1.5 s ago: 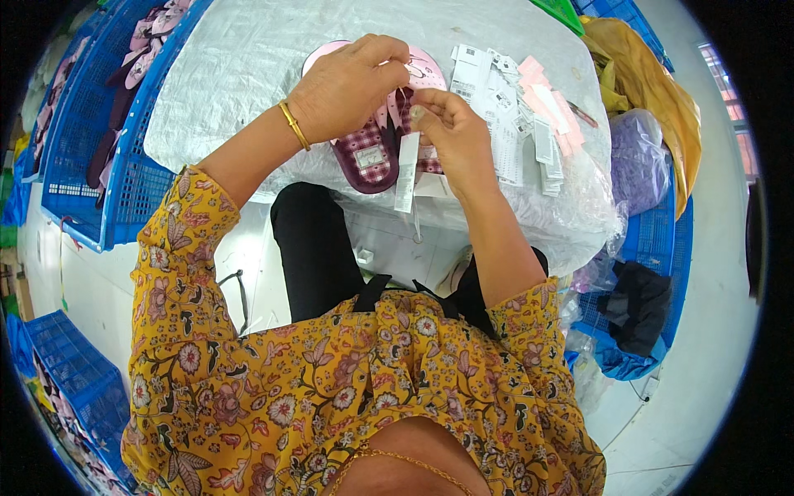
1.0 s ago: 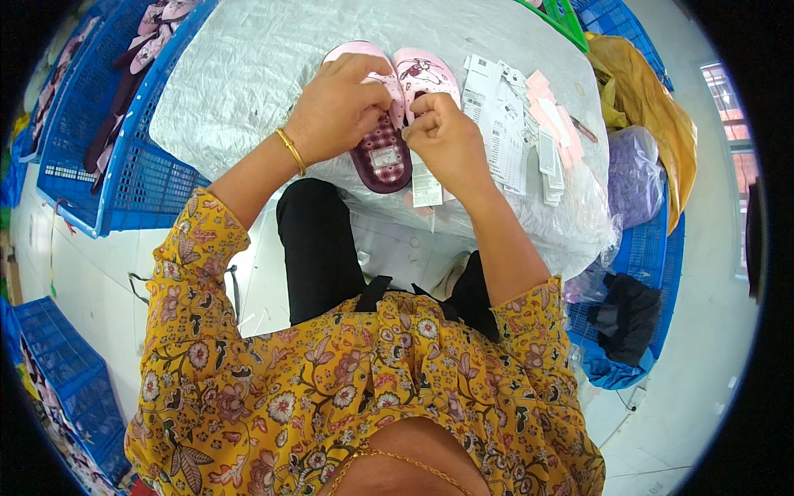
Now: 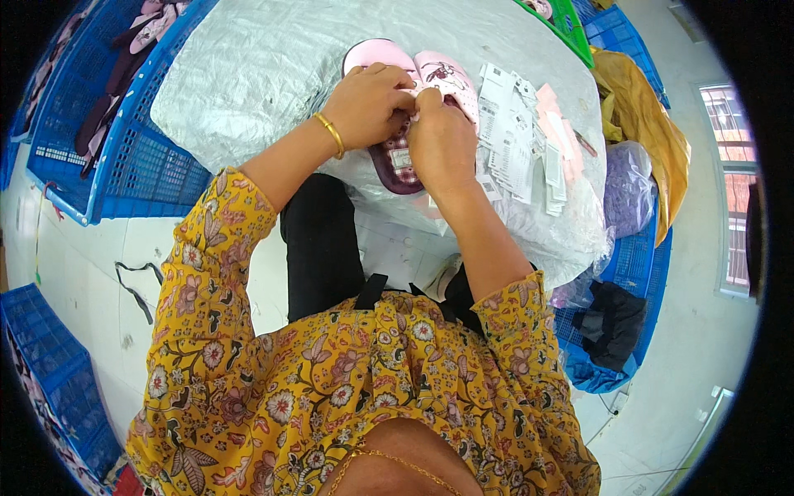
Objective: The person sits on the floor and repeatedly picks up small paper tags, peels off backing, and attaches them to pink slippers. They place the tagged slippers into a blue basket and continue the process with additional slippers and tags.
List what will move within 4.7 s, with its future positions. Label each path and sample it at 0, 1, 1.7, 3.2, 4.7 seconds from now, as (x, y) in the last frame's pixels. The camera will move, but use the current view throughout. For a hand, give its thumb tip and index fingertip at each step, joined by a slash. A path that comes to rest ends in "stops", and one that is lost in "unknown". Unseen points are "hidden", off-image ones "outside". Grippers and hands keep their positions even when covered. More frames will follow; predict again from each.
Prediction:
pink slipper with plaid insole: (447, 93) (467, 126) stops
bundle of pink and white tags: (434, 211) (443, 170) (462, 178) (466, 147) (483, 159)
left hand: (400, 114)/(409, 106) (389, 67)/(384, 60) (415, 108)/(417, 98) (442, 103)/(450, 103) (454, 113)/(452, 107)
right hand: (423, 119)/(425, 109) (431, 219)/(457, 189) (476, 185)/(477, 176) (485, 113)/(486, 91) (471, 116)/(465, 94)

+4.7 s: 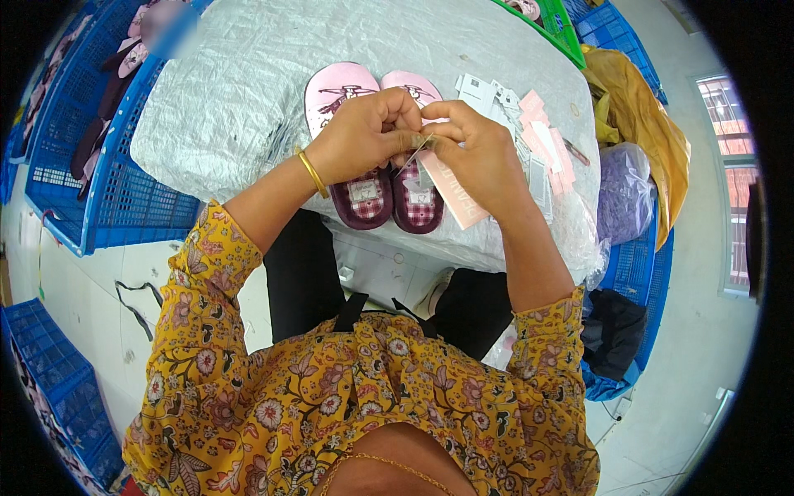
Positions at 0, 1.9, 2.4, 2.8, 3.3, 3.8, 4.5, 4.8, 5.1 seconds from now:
pink slipper with plaid insole: (352, 151) (352, 140) outside hidden hidden hidden hidden hidden hidden
pink slipper with plaid insole: (416, 161) (417, 146) outside hidden hidden hidden hidden hidden hidden
bundle of pink and white tags: (452, 186) (414, 186) hidden hidden hidden hidden hidden hidden hidden
left hand: (419, 138)/(416, 132) (331, 132)/(342, 110) unknown
right hand: (436, 140)/(430, 116) (403, 146)/(404, 110) outside (574, 212)/(567, 203) (516, 300)/(514, 296) (417, 271)/(417, 272) (426, 285)/(418, 278) (434, 284)/(429, 271) (442, 286)/(434, 275)

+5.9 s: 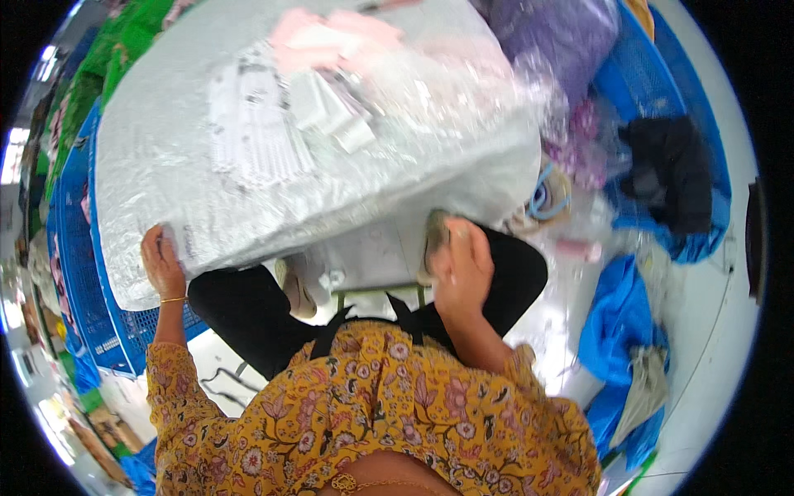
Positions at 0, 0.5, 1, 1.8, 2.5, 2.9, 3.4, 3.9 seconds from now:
thin plastic tag fastener: hidden hidden hidden hidden hidden hidden (303, 232) (284, 197)
left hand: (163, 240)/(159, 227) (172, 235)/(166, 224) (172, 235)/(165, 224) (173, 239)/(166, 227) (175, 237)/(167, 226) (175, 237)/(167, 227) (194, 190)/(203, 162) (273, 216)/(289, 216)
right hand: (450, 225)/(441, 220) (321, 31)/(334, 32) (338, 21)/(345, 5) (291, 46)/(292, 43) (322, 40)/(337, 29) (301, 16)/(311, 14) (241, 138)/(257, 135) (291, 201)/(292, 183)

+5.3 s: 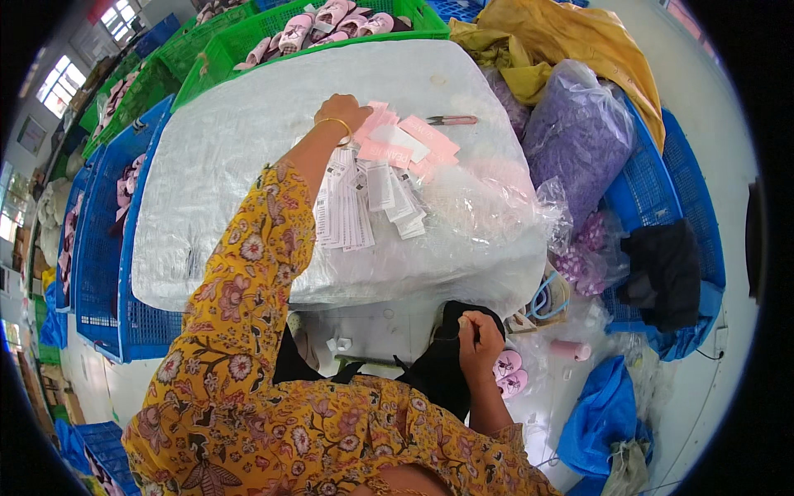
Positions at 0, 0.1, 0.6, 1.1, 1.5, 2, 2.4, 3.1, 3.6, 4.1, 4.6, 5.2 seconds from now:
thin plastic tag fastener: (464, 325) (464, 326) (458, 330) (434, 320) (403, 307) (418, 325) (413, 322) (422, 315) (405, 334) (399, 302) (401, 305) (337, 258)
pink Peanuts hang tag: (375, 117) (375, 117) (368, 104) (357, 164) (380, 226) (393, 243) (384, 249) (387, 318) (366, 343) (400, 328) (380, 339) (328, 326)
long white barcode label: hidden hidden hidden hidden hidden hidden hidden hidden (298, 183) (298, 183) (304, 171) (301, 249)
left hand: (367, 113)/(351, 112) (375, 112)/(354, 110) (371, 97)/(363, 102) (355, 149)/(360, 156) (371, 211)/(378, 210) (386, 238)/(389, 238) (377, 244)/(381, 242) (365, 306)/(388, 297) (387, 316)/(386, 316) (373, 284)/(370, 271) (303, 213)/(297, 203) (289, 285)/(285, 284)
right hand: (463, 319)/(466, 315) (464, 321)/(468, 318) (461, 319)/(465, 316) (441, 294)/(448, 279) (409, 266)/(410, 244) (418, 277)/(419, 262) (413, 281)/(414, 265) (421, 304)/(425, 294) (402, 328)/(408, 315) (402, 313)/(406, 301) (403, 309)/(405, 299) (338, 262)/(343, 257)

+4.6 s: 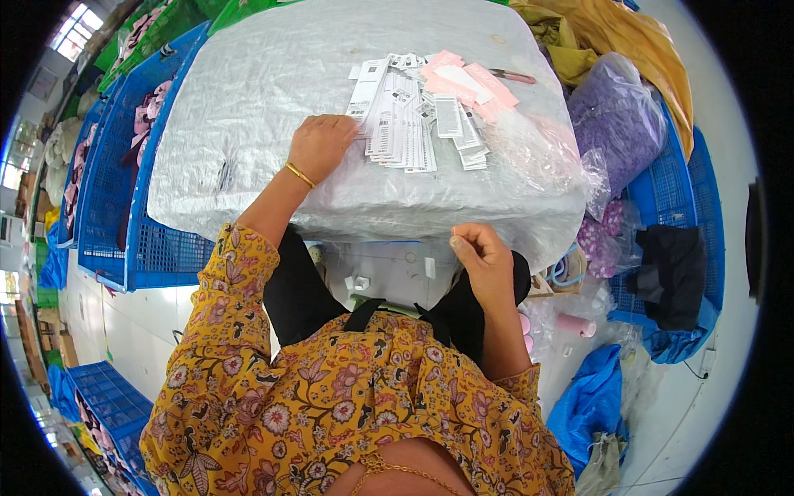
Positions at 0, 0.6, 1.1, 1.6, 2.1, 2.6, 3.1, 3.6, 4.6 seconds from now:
thin plastic tag fastener: (452, 236) (397, 178) hidden hidden hidden hidden hidden hidden hidden
pink Peanuts hang tag: (431, 267) (389, 244) (388, 247) (387, 251) (386, 255) (393, 254) (400, 254) hidden hidden
long white barcode label: (366, 92) (368, 160) (365, 194) (357, 210) (360, 240) (366, 237) (369, 230) (378, 229) (434, 234)
left hand: (357, 134)/(351, 124) (341, 201)/(339, 198) (355, 230)/(350, 194) (366, 225)/(361, 224) (364, 218)/(367, 209) (375, 214)/(375, 214) (374, 209)/(370, 211) (383, 219)/(378, 218) (421, 191)/(419, 188)
right hand: (454, 240)/(456, 231) (399, 182)/(402, 179) (386, 185)/(388, 180) (377, 216)/(378, 204) (392, 224)/(396, 215) (396, 214)/(401, 206) (404, 219)/(409, 204) (399, 223)/(404, 206) (434, 233)/(440, 228)

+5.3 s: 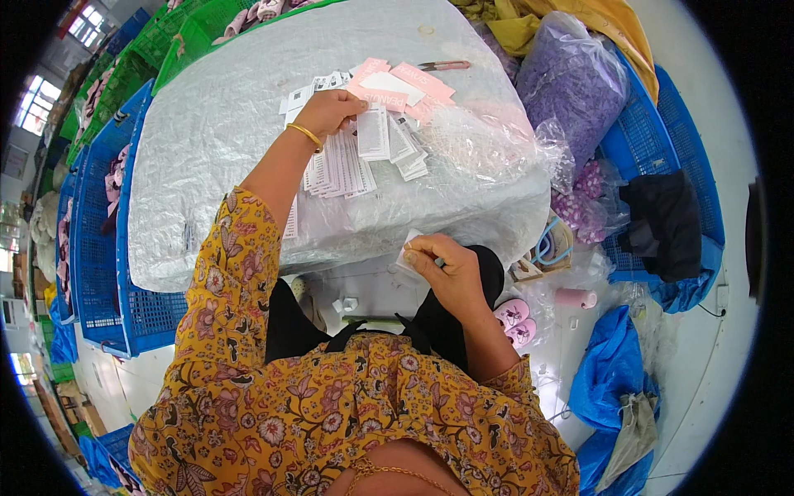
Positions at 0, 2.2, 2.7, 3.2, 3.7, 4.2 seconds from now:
thin plastic tag fastener: hidden (397, 218) (400, 212) (413, 219) (411, 228) (404, 216)
long white barcode label: (411, 254) (393, 256) hidden hidden hidden hidden
small white printed tag: (373, 131) (382, 231) (384, 238) (395, 239) (388, 245) (386, 239)
left hand: (368, 102)/(363, 111) (383, 211)/(385, 210) (393, 205)/(389, 203) (334, 123)/(342, 107) (334, 119)/(329, 110) (323, 94)/(320, 90)
right hand: (409, 257)/(411, 249) (396, 224)/(404, 213) (401, 221)/(407, 207) (414, 226)/(415, 216) (412, 233)/(414, 225) (405, 222)/(407, 213)

